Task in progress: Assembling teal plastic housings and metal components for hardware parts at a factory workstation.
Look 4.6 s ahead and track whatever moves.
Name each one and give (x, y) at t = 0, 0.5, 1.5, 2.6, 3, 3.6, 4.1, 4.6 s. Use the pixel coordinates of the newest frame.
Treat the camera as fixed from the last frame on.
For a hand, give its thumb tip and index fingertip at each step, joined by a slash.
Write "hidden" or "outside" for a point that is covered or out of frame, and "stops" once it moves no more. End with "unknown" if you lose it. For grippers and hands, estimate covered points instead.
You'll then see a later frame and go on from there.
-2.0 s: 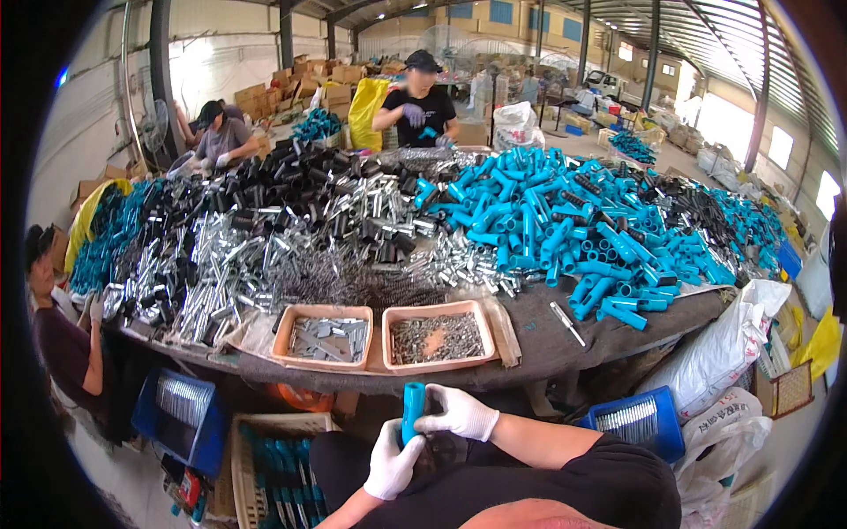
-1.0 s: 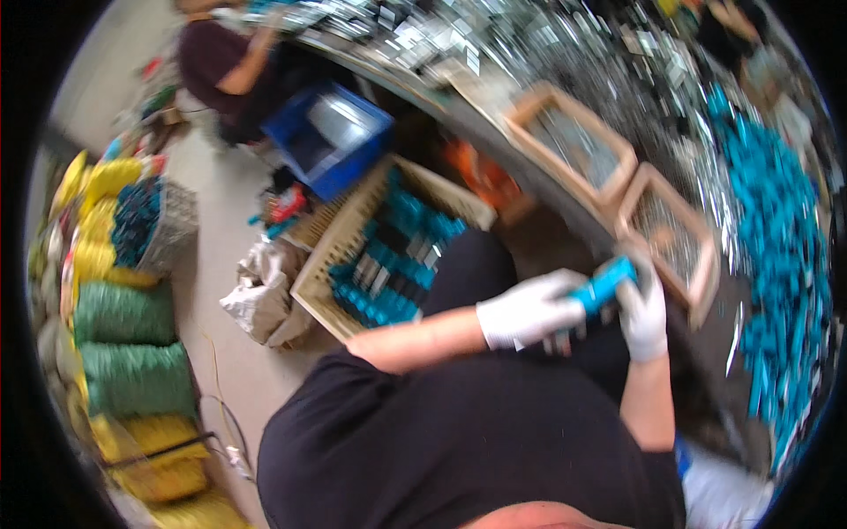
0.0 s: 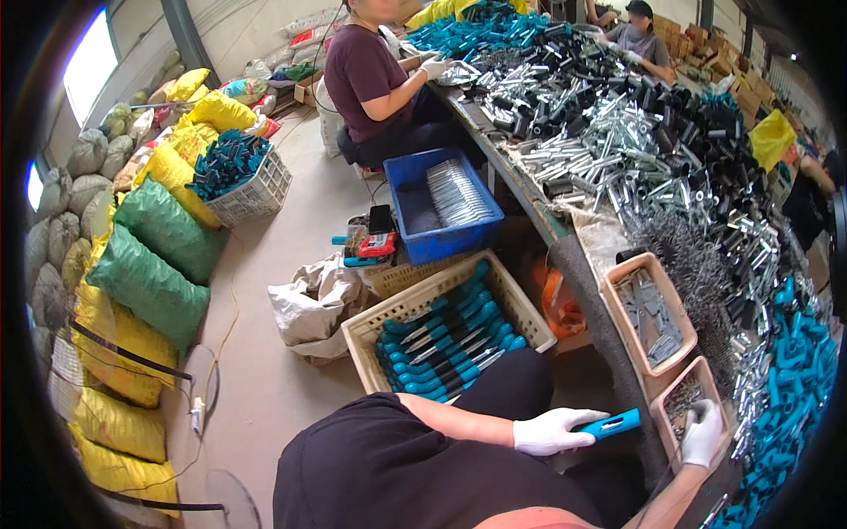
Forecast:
teal tubular housing with metal shaft: (606, 427) (605, 437) (605, 432) (611, 407) (622, 415) (609, 454) (599, 406) (604, 385)
left hand: (595, 440)/(607, 415) (592, 450)/(605, 428) (590, 445)/(601, 427) (599, 423)/(610, 410) (606, 432)/(619, 420) (597, 466)/(611, 454) (603, 425)/(609, 410) (606, 387)/(615, 384)
right hand: (690, 416)/(694, 410) (690, 409)/(694, 403) (713, 402)/(716, 393) (720, 401)/(723, 396) (615, 436)/(622, 432) (592, 468)/(613, 440) (538, 456)/(536, 445) (553, 450)/(569, 435)

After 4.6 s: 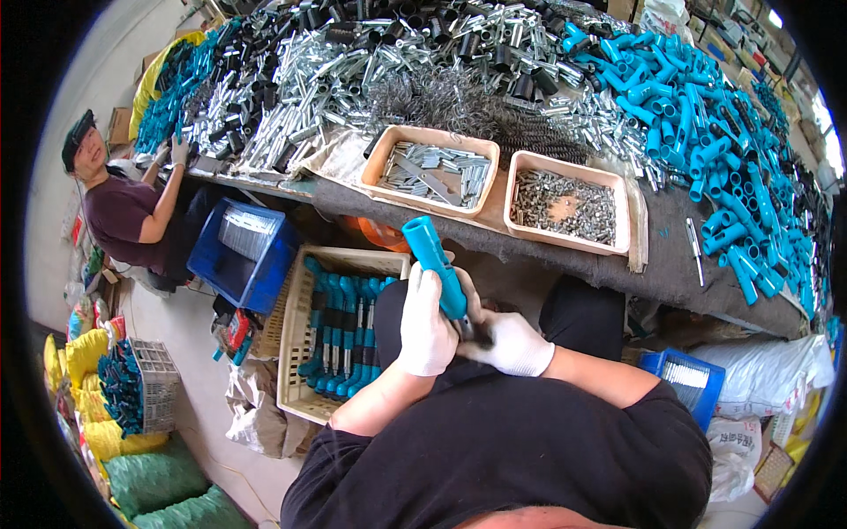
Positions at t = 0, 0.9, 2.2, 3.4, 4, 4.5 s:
teal tubular housing with metal shaft: (435, 266) (493, 293) (567, 337) (524, 326) (519, 317) (516, 317)
black grip sleeve: hidden hidden (618, 320) (522, 328) (517, 319) (518, 316)
left hand: (430, 270)/(442, 257) (492, 308)/(494, 303) (560, 355)/(559, 350) (538, 345)/(535, 333) (534, 333)/(526, 327) (535, 332)/(524, 323)
right hand: (459, 351)/(464, 324) (557, 90)/(571, 90) (634, 320)/(650, 287) (588, 261)/(583, 264) (590, 137)/(590, 138) (620, 141)/(613, 140)

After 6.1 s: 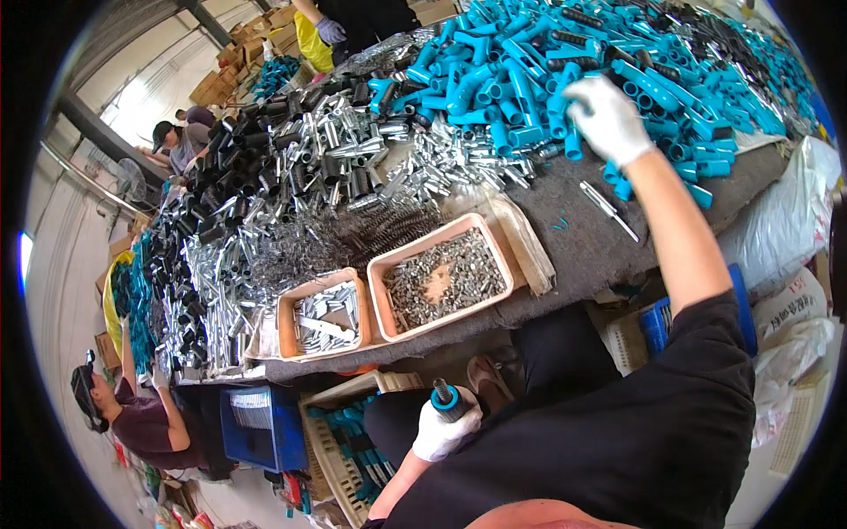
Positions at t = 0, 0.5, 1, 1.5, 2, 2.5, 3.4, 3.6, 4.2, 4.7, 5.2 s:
teal tubular housing with metal shaft: (449, 402) (474, 378) (465, 389) (446, 410) (457, 428) (470, 423) (456, 419) (461, 422) (475, 417) (488, 414) (467, 425)
black grip sleeve: (450, 409) (474, 377) (466, 385) (448, 406) (462, 417) (481, 412) (466, 408) (471, 411) (483, 404) (499, 404) (474, 412)
coil spring: (441, 389) (486, 340) (474, 347) (453, 365) hidden hidden hidden hidden hidden hidden hidden
teal angled handle: hidden hidden (509, 66) (381, 321) (415, 395) (514, 377) (487, 365) (497, 376) (477, 384) (497, 395) (481, 399)
left hand: (478, 414)/(472, 405) (497, 386)/(486, 378) (486, 396)/(480, 391) (468, 419)/(462, 411) (483, 439)/(483, 427) (488, 426)/(476, 418) (477, 419)/(466, 413) (480, 423)/(469, 414) (491, 417)/(486, 404) (502, 422)/(497, 414) (486, 426)/(477, 416)
right hand: (577, 107)/(569, 94) (600, 61)/(582, 48) (527, 72)/(515, 48) (380, 341)/(356, 250) (446, 403)/(395, 402) (537, 394)/(529, 361) (481, 366)/(525, 369) (467, 342)/(451, 338) (414, 332)/(404, 347) (431, 339)/(417, 344) (427, 329)/(409, 325)

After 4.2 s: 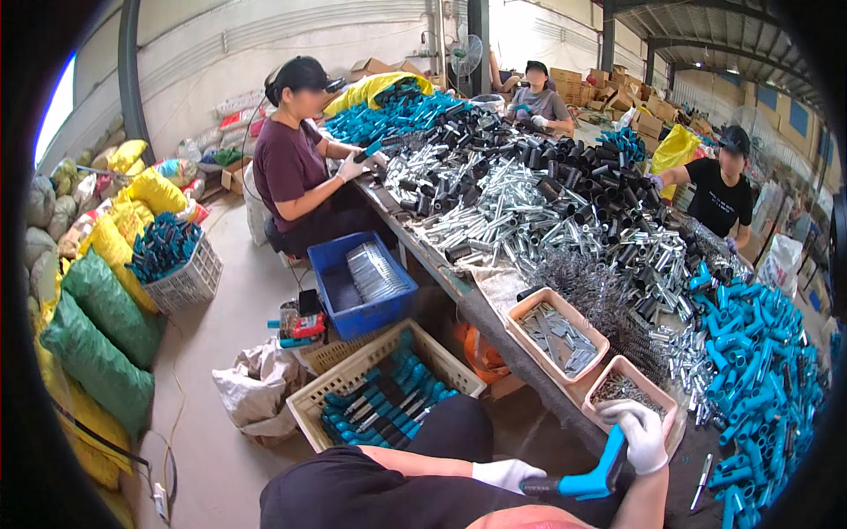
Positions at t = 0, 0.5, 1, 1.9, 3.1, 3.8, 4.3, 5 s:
teal tubular housing with metal shaft: (524, 487) (535, 495) (521, 485) (498, 456) (499, 482) (533, 427) (498, 415) (459, 398)
black grip sleeve: (540, 487) (551, 498) (537, 485) (511, 457) (511, 483) (564, 445) hidden hidden
teal angled handle: (602, 475) (607, 491) (593, 484) (564, 451) (559, 472) (624, 463) (574, 474) (518, 481)
left hand: (531, 498)/(540, 489) (535, 507)/(537, 501) (528, 498)/(534, 488) (512, 476)/(517, 467) (505, 494)/(507, 486) (538, 452)/(553, 431) (474, 389)/(484, 395) (471, 408)/(485, 408)
right hand: (622, 416)/(605, 415) (634, 431)/(617, 423) (642, 424)/(627, 411) (611, 448)/(589, 436) (535, 485)/(549, 471) (625, 470)/(619, 450) (614, 466)/(638, 457) (551, 524)/(591, 502)

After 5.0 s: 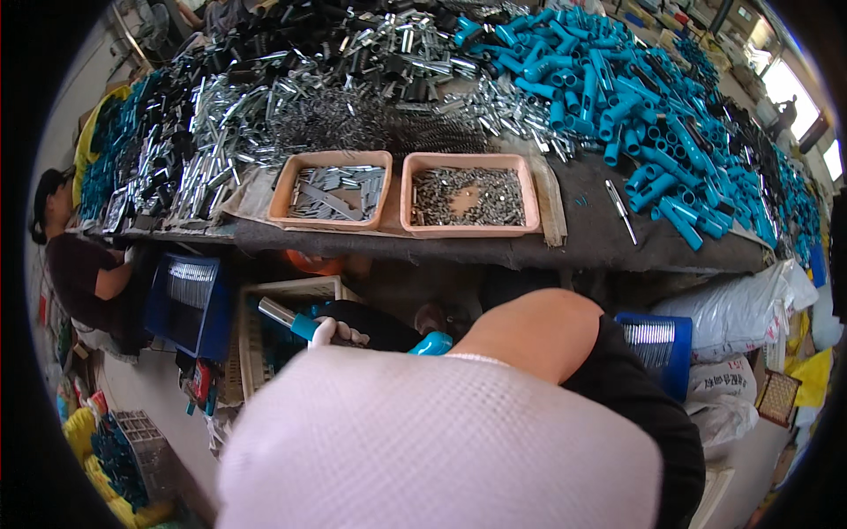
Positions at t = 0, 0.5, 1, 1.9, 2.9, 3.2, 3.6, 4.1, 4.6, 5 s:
teal tubular housing with metal shaft: (306, 328) (335, 307) (365, 285) (428, 300) (419, 321) (425, 338) (429, 331) stops
teal angled handle: (431, 345) (411, 358) (410, 315) hidden hidden hidden hidden hidden hidden hidden
small cylindrical metal fitting: hidden hidden (552, 170) (492, 227) (473, 297) (473, 300) stops
left hand: (323, 325)/(334, 314) (334, 313)/(336, 314) (389, 279)/(388, 286) (453, 305)/(449, 284) (445, 331)/(428, 314) (445, 343)/(432, 348) (453, 337)/(427, 331) stops
right hand: outside/(390, 489) (289, 340)/(302, 333) (529, 170)/(535, 180) (498, 232)/(488, 209) (471, 315)/(462, 297) (480, 337)/(461, 327) (456, 297)/(451, 291) (461, 314)/(454, 308) (461, 307)/(457, 299) (466, 315)/(459, 306)

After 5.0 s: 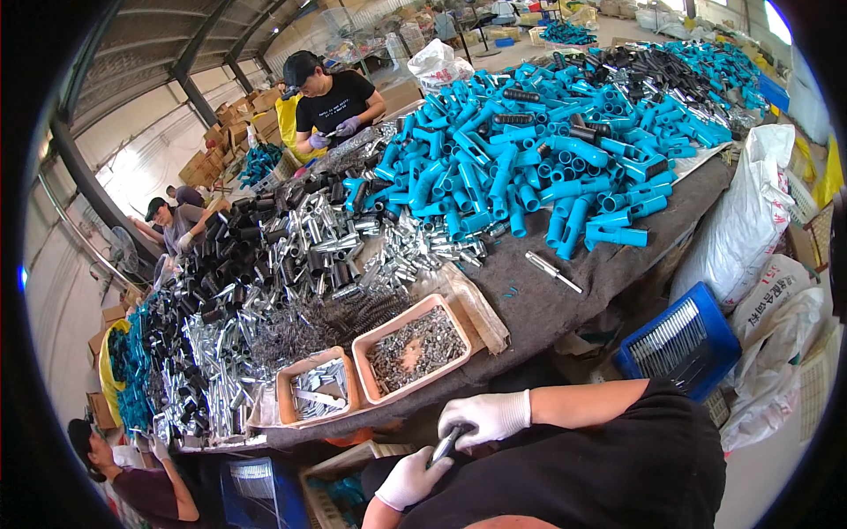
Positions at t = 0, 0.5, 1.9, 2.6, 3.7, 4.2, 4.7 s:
teal tubular housing with metal shaft: (435, 459) (438, 459) (427, 467) (392, 458) (464, 429) hidden hidden
teal angled handle: hidden hidden hidden (439, 457) (480, 411) hidden hidden
small cylindrical metal fitting: (457, 431) (461, 427) (447, 446) (321, 454) hidden hidden hidden
left hand: (454, 461)/(436, 464) (456, 462)/(438, 464) (453, 461)/(445, 454) (368, 436)/(380, 441) (425, 432)/(437, 431) (503, 428)/(493, 399) (506, 423)/(494, 393)
right hand: (454, 441)/(448, 435) (454, 437)/(447, 432) (444, 479)/(419, 463) (447, 473)/(408, 437) (484, 417)/(479, 406) (456, 451)/(446, 439) (480, 438)/(474, 423)

